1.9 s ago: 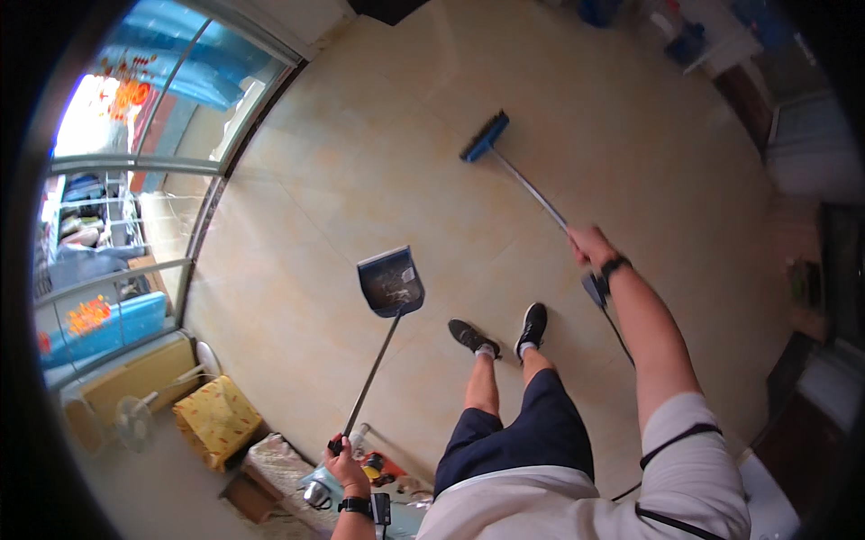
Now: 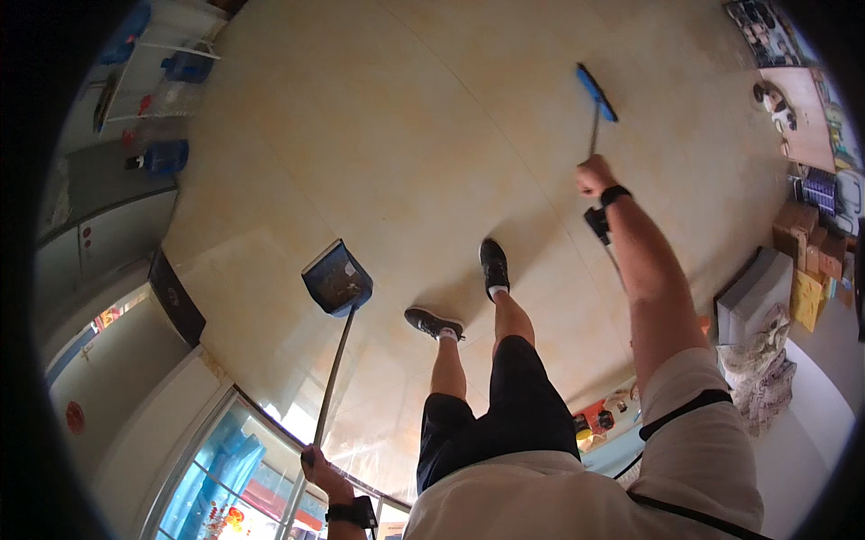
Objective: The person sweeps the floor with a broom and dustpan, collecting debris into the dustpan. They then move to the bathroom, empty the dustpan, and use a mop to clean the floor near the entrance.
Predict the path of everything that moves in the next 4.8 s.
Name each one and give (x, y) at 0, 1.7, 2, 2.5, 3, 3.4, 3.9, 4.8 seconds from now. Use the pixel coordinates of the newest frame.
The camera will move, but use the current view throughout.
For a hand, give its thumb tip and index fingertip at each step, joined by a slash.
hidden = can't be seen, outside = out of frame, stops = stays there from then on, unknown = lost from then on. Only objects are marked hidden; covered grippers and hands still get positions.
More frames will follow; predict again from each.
blue broom with long handle: (596, 93) (413, 228) (388, 157) (333, 176) (316, 182) (249, 145) (331, 238) (360, 252)
blue long-handled dustpan: (338, 279) (295, 305) (297, 308) (290, 305) (285, 307) (284, 306) (276, 316) (293, 327)
left hand: (314, 447)/(313, 447) (298, 451)/(294, 448) (315, 456)/(312, 454) (311, 449)/(308, 447) (313, 449)/(309, 446) (321, 454)/(316, 453) (323, 450)/(319, 449) (296, 435)/(292, 432)
right hand: (584, 188)/(591, 191) (400, 350)/(400, 358) (463, 286)/(469, 276) (434, 273)/(437, 248) (456, 244)/(448, 223) (315, 194)/(322, 191) (460, 237)/(455, 220) (452, 345)/(461, 328)

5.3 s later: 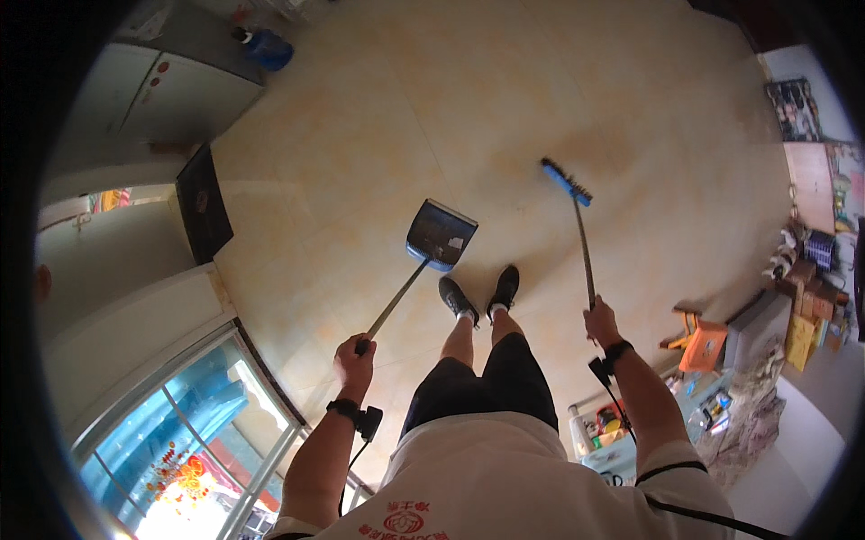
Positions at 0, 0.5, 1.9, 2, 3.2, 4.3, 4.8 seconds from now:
blue broom with long handle: (566, 182) (526, 205) (503, 188) (508, 188) (432, 222) (467, 203) (590, 202)
blue long-handled dustpan: (441, 236) (454, 248) (432, 236) (432, 236) (420, 243) (429, 228) (464, 169)
left hand: (373, 344)/(366, 338) (398, 323)/(394, 313) (408, 289)/(407, 282) (405, 290)/(406, 284) (385, 291)/(388, 284) (381, 290)/(376, 282) (371, 248)/(363, 249)
right hand: (587, 310)/(593, 302) (472, 288)/(471, 289) (527, 308)/(529, 307) (525, 299)/(526, 300) (481, 322)/(483, 326) (519, 332)/(519, 333) (598, 331)/(593, 337)

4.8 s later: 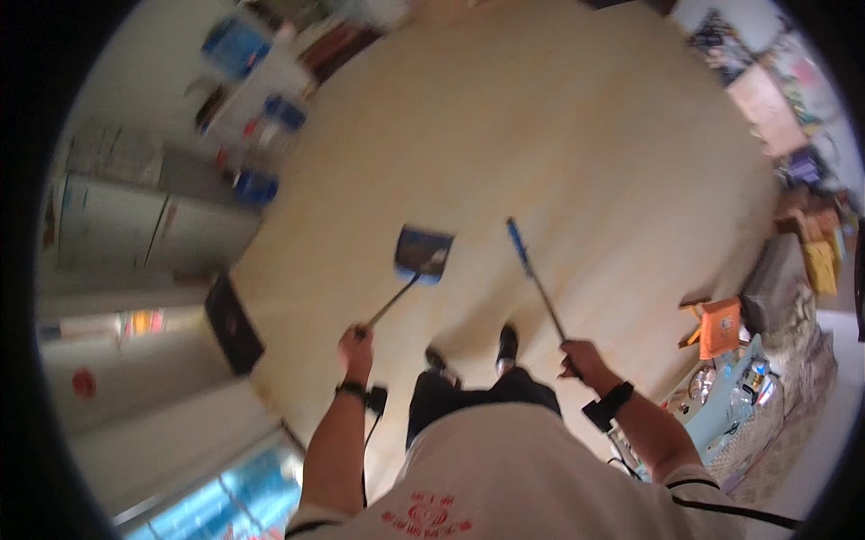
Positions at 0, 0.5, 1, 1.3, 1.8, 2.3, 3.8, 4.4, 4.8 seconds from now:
blue broom with long handle: (519, 247) (625, 236) (677, 213) (688, 172) (677, 58) (666, 14) outside outside outside
blue long-handled dustpan: (423, 255) (484, 175) (581, 98) (606, 57) (591, 17) outside outside outside outside
left hand: (370, 328)/(366, 330) (411, 233)/(406, 230) (508, 107)/(500, 104) (553, 58)/(546, 59) (564, 29)/(559, 29) outside outside outside outside
right hand: (561, 346)/(560, 352) (637, 295)/(640, 302) (677, 267)/(675, 270) (699, 206)/(700, 207) (706, 96)/(707, 98) (687, 38)/(687, 40) outside outside outside

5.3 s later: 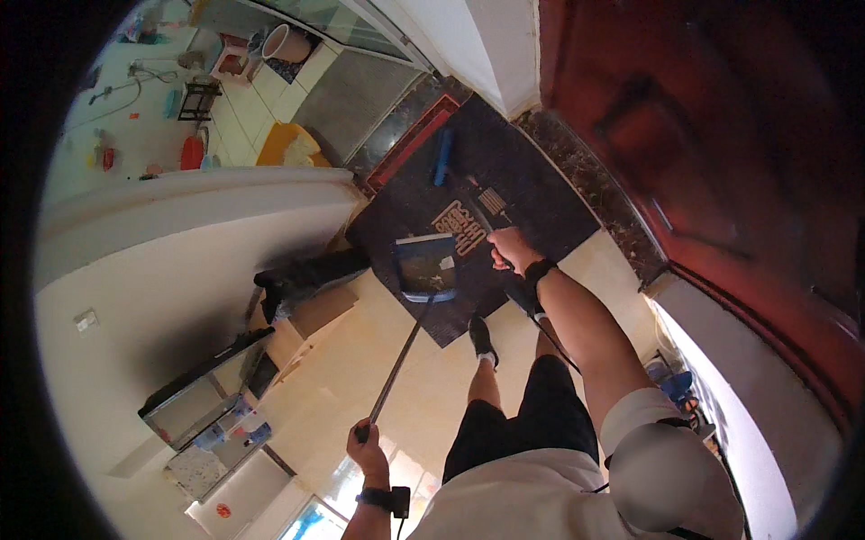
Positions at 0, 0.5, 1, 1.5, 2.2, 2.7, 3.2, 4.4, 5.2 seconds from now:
blue broom with long handle: (442, 158) (556, 221) (427, 188) (437, 203) (388, 278) (366, 294) (352, 301) (420, 354) (398, 365)
blue long-handled dustpan: (426, 269) (431, 267) (416, 296) (406, 316) (397, 365) (397, 376) (391, 388) (391, 410) (397, 412)
left hand: (373, 426)/(368, 422) (377, 423)/(372, 419) (387, 443)/(383, 441) (401, 449)/(396, 447) (427, 476)/(424, 474) (432, 481)/(428, 480) (437, 483)/(434, 483) (442, 486)/(440, 487) (451, 490)/(449, 490)
right hand: (490, 238)/(494, 247) (603, 342)/(598, 348) (485, 248)/(487, 256) (548, 305)/(554, 300) (495, 302)/(491, 287) (448, 322)/(453, 316) (437, 304)/(432, 292) (484, 324)/(485, 315) (459, 356)/(464, 347)

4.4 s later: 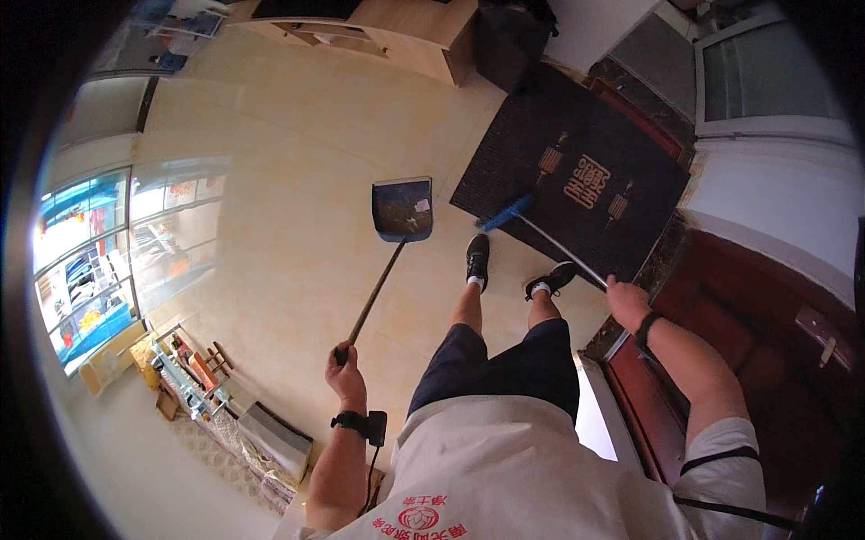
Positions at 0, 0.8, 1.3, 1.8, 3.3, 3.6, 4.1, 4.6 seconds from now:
blue broom with long handle: (507, 215) (468, 189) (455, 132) (498, 241) (521, 235) (592, 273) (541, 200) (631, 283)
blue long-handled dustpan: (403, 211) (405, 219) (396, 256) (390, 243) (433, 221) (466, 224) (492, 216) (514, 214)
left hand: (351, 347)/(348, 345) (360, 361)/(354, 358) (369, 387)/(363, 385) (354, 368)/(350, 366) (332, 334)/(328, 328) (355, 322)/(353, 316) (361, 325)/(356, 318) (377, 319)/(372, 311)
right hand: (614, 291)/(615, 284) (535, 263)/(538, 261) (528, 218)/(529, 212) (606, 308)/(605, 296) (545, 322)/(549, 329) (600, 364)/(602, 368) (550, 288)/(553, 294) (621, 375)/(620, 379)

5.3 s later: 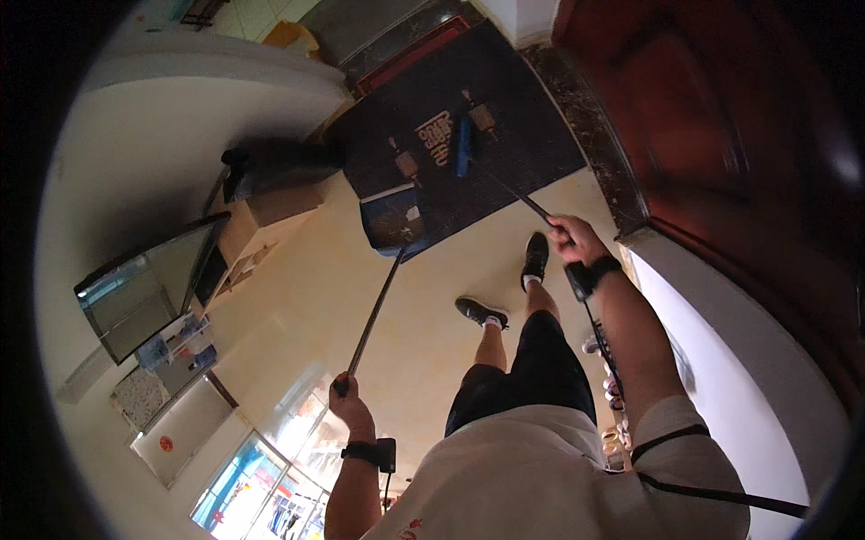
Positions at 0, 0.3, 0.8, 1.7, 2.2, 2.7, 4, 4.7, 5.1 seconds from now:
blue broom with long handle: (464, 147) (576, 171) (521, 101) (572, 106) (599, 184) (571, 39) (591, 109) (613, 200) (614, 167)
blue long-handled dustpan: (393, 221) (425, 198) (451, 179) (479, 135) (467, 114) (464, 117) (492, 118) (480, 131) (510, 142)
left hand: (352, 377)/(347, 374) (354, 356)/(349, 353) (355, 343)/(349, 339) (339, 257)/(335, 251) (323, 224)/(320, 218) (313, 236)/(310, 227) (312, 198)/(310, 191) (316, 214)/(315, 208) (322, 206)/(322, 199)
right hand: (551, 220)/(562, 225) (648, 279)/(649, 284) (588, 209)/(593, 217) (597, 251)/(599, 254) (617, 323)/(617, 332) (602, 165)/(602, 164) (564, 266)/(568, 253) (595, 329)/(592, 341) (577, 309)/(577, 306)

